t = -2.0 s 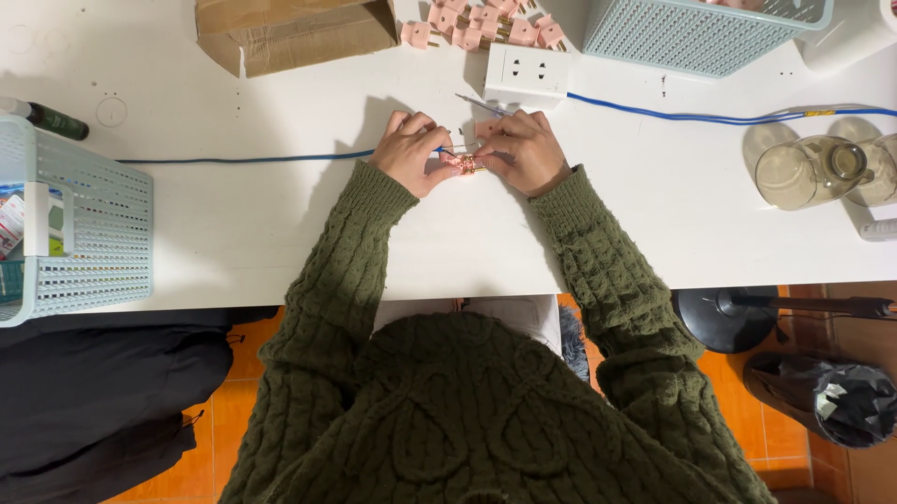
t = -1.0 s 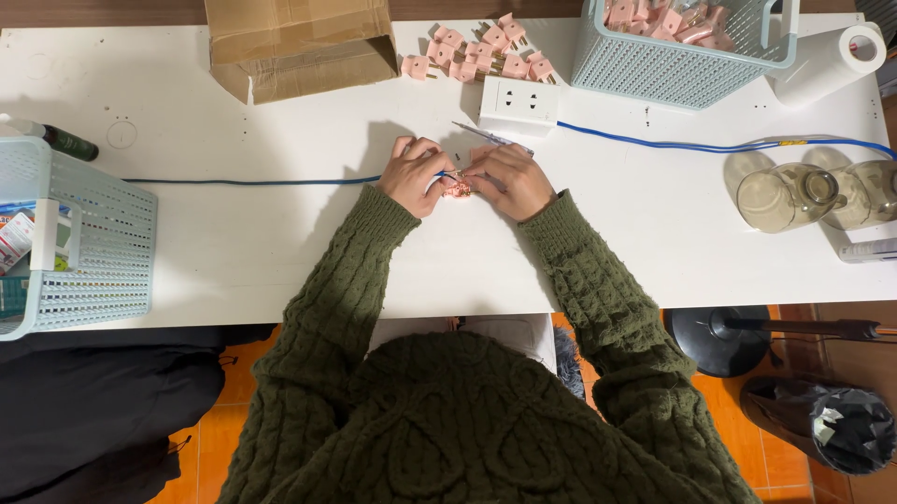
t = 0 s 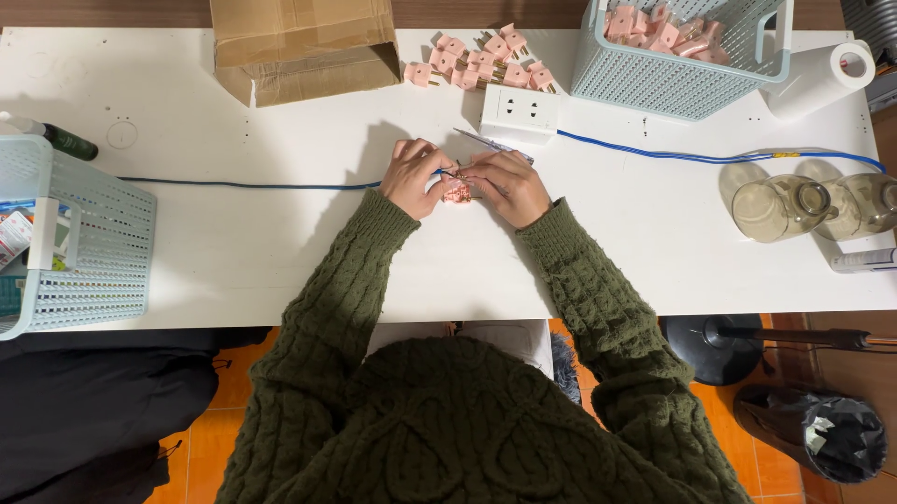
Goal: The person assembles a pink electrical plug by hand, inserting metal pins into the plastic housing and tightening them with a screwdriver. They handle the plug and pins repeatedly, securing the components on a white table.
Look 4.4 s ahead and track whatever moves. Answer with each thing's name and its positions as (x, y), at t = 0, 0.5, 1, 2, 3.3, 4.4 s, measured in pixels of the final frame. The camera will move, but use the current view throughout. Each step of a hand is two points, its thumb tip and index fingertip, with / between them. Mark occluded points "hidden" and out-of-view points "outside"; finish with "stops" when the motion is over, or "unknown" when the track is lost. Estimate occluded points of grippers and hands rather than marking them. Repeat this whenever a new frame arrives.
brass plug pin: (460, 171) (460, 170) (465, 167) (475, 161) (465, 168) (466, 177)
left hand: (452, 179)/(443, 178) (449, 172)/(440, 174) (450, 173)/(441, 174) (439, 159)/(428, 170) (448, 171)/(434, 186) (445, 171)/(432, 184)
right hand: (464, 178)/(464, 174) (465, 176)/(462, 173) (463, 176)/(462, 173) (473, 162)/(474, 158) (465, 170)/(467, 167) (461, 177)/(467, 172)

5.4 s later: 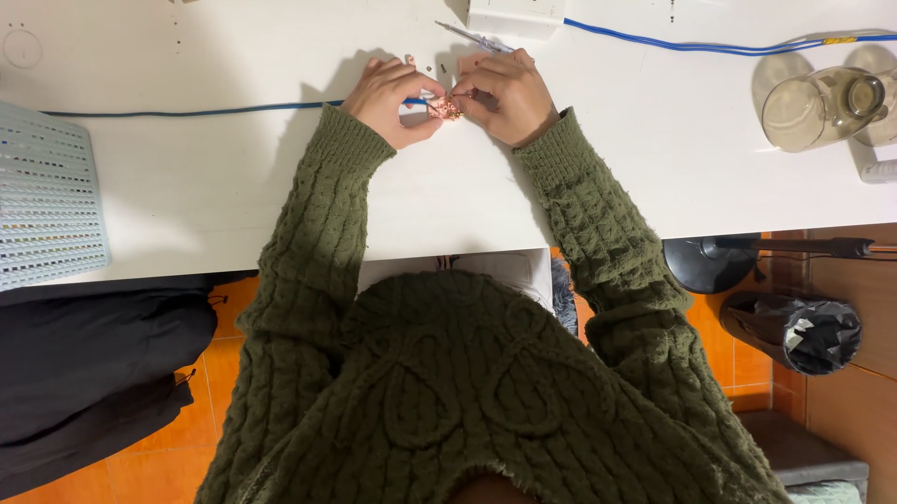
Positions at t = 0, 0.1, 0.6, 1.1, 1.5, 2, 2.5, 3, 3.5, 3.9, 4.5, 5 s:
clear-handled screwdriver: (478, 39) (478, 39) (478, 39) (478, 39) (478, 39) (477, 41) (473, 59) (467, 59) (467, 65) stops
right hand: (452, 100)/(455, 97) (452, 101)/(455, 97) (461, 96)/(460, 95) (456, 104)/(458, 102) (474, 72)/(482, 63) (494, 54)/(498, 45) (478, 55)/(479, 4) (459, 64)/(472, 28) (466, 61)/(472, 25) (450, 73)/(471, 35) (457, 77)/(453, 44) (450, 77)/(459, 37)

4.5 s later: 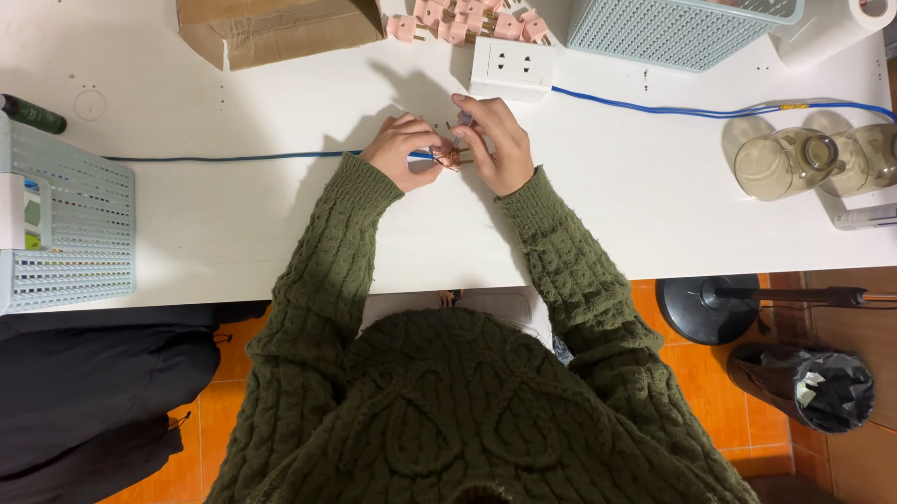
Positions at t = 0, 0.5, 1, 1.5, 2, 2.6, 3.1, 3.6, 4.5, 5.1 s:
clear-handled screwdriver: (462, 123) (466, 119) (462, 120) (462, 121) (462, 123) (463, 124) (464, 122) (462, 124) (497, 108) (492, 106)
right hand: (461, 127)/(458, 101) (455, 128)/(463, 95) (459, 127)/(456, 98) (459, 128)/(457, 99) (457, 130)/(454, 97) (456, 128)/(454, 96) (464, 125)/(454, 97) (457, 127)/(456, 97) (499, 114)/(504, 109) (471, 142)/(476, 137)

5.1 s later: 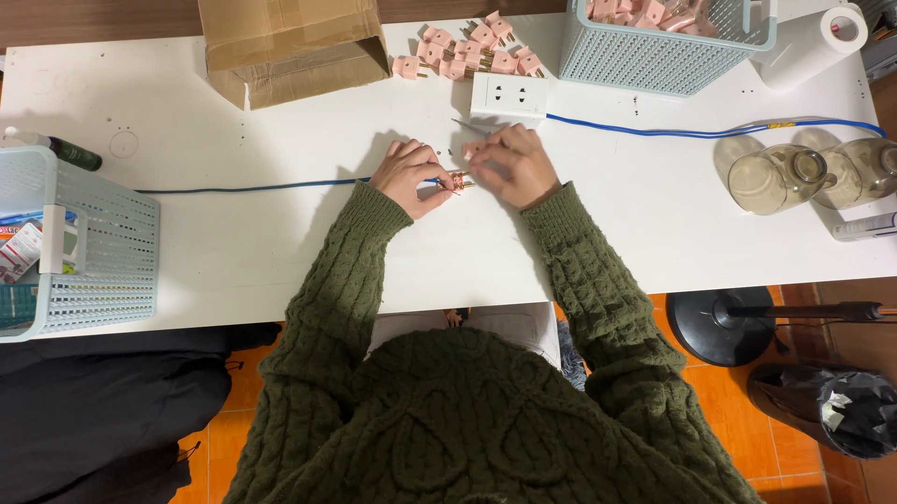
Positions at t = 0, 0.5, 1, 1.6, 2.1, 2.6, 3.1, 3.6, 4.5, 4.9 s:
left hand: (448, 195)/(442, 190) (448, 194)/(443, 190) (448, 194)/(443, 189) (453, 183)/(447, 181) (455, 180)/(449, 179) (452, 176)/(447, 177) (450, 177)/(443, 181) (450, 182)/(446, 180) (448, 193)/(443, 188) (447, 191)/(442, 185)
right hand: (469, 167)/(474, 163) (461, 187)/(465, 177) (461, 189)/(466, 180) (461, 187)/(465, 180) (458, 182)/(458, 177) (458, 179)/(459, 172) (454, 181)/(457, 174) (455, 179)/(460, 175) (456, 185)/(461, 182) (461, 186)/(464, 182)

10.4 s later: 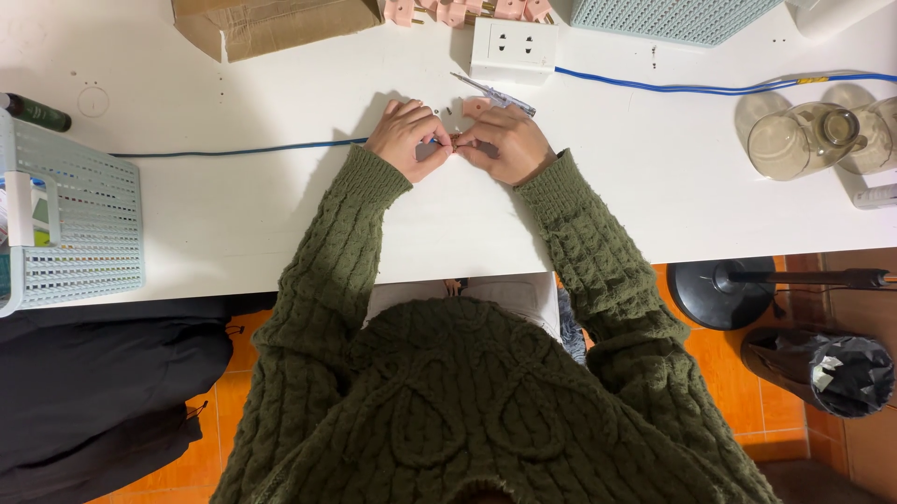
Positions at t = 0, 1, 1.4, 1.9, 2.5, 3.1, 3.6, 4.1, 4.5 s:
right hand: (457, 149)/(460, 146) (465, 152)/(462, 150) (467, 150)/(464, 151) (467, 151)/(464, 151) (467, 148)/(463, 149) (467, 149)/(464, 149) (467, 151)/(466, 150) (468, 149)/(463, 147) (475, 126)/(472, 116)

